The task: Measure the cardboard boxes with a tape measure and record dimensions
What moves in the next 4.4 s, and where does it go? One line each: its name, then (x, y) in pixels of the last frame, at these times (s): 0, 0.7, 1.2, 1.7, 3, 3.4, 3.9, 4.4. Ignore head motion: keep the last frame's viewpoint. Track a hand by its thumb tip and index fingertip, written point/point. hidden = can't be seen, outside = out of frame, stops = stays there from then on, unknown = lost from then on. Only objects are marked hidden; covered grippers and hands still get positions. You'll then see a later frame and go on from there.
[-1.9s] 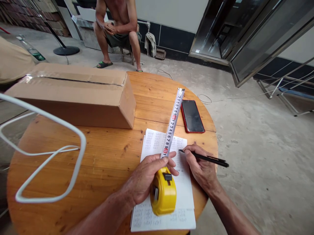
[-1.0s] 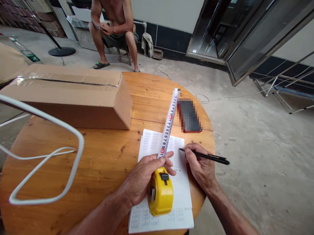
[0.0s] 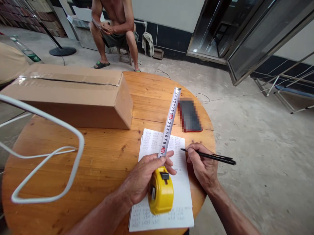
yellow tape measure: (161, 189) (162, 190) (161, 190) (162, 190) outside outside outside outside
black pen: (208, 156) (205, 155) (205, 156) (215, 157) (197, 154) (185, 145) (166, 126) (163, 133)
left hand: (167, 157)/(172, 166) (168, 156)/(172, 167) (168, 156)/(172, 166) (168, 156)/(172, 165) (137, 203)/(142, 220) (106, 226)/outside (94, 220)/outside (74, 227)/outside
right hand: (191, 149)/(187, 153) (188, 149)/(185, 151) (188, 150)/(185, 152) (198, 145)/(194, 142) (191, 146)/(188, 134) (186, 147)/(176, 132) (170, 121)/(160, 118) (104, 116)/(99, 80)

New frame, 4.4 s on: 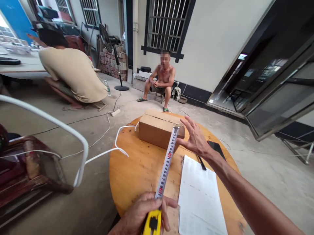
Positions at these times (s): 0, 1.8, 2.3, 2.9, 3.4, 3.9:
yellow tape measure: (153, 223) hidden hidden (84, 200) (95, 153) (93, 154)
taped cardboard box: (160, 130) (161, 151) (162, 150) (162, 156) stops
right hand: (179, 140)/(181, 124) (174, 166)/(176, 138) (178, 166)/(188, 136) (180, 179)/(201, 143) (179, 175)/(198, 142) (178, 175)/(195, 143)

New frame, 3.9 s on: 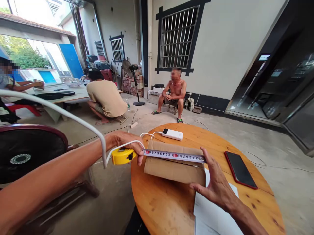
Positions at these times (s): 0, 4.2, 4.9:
yellow tape measure: (124, 156) hidden outside
black pen: hidden (271, 202) outside
taped cardboard box: (175, 164) (171, 140) (171, 140)
right hand: (191, 182)/(204, 151) (268, 203)/(259, 190) outside/(252, 224)

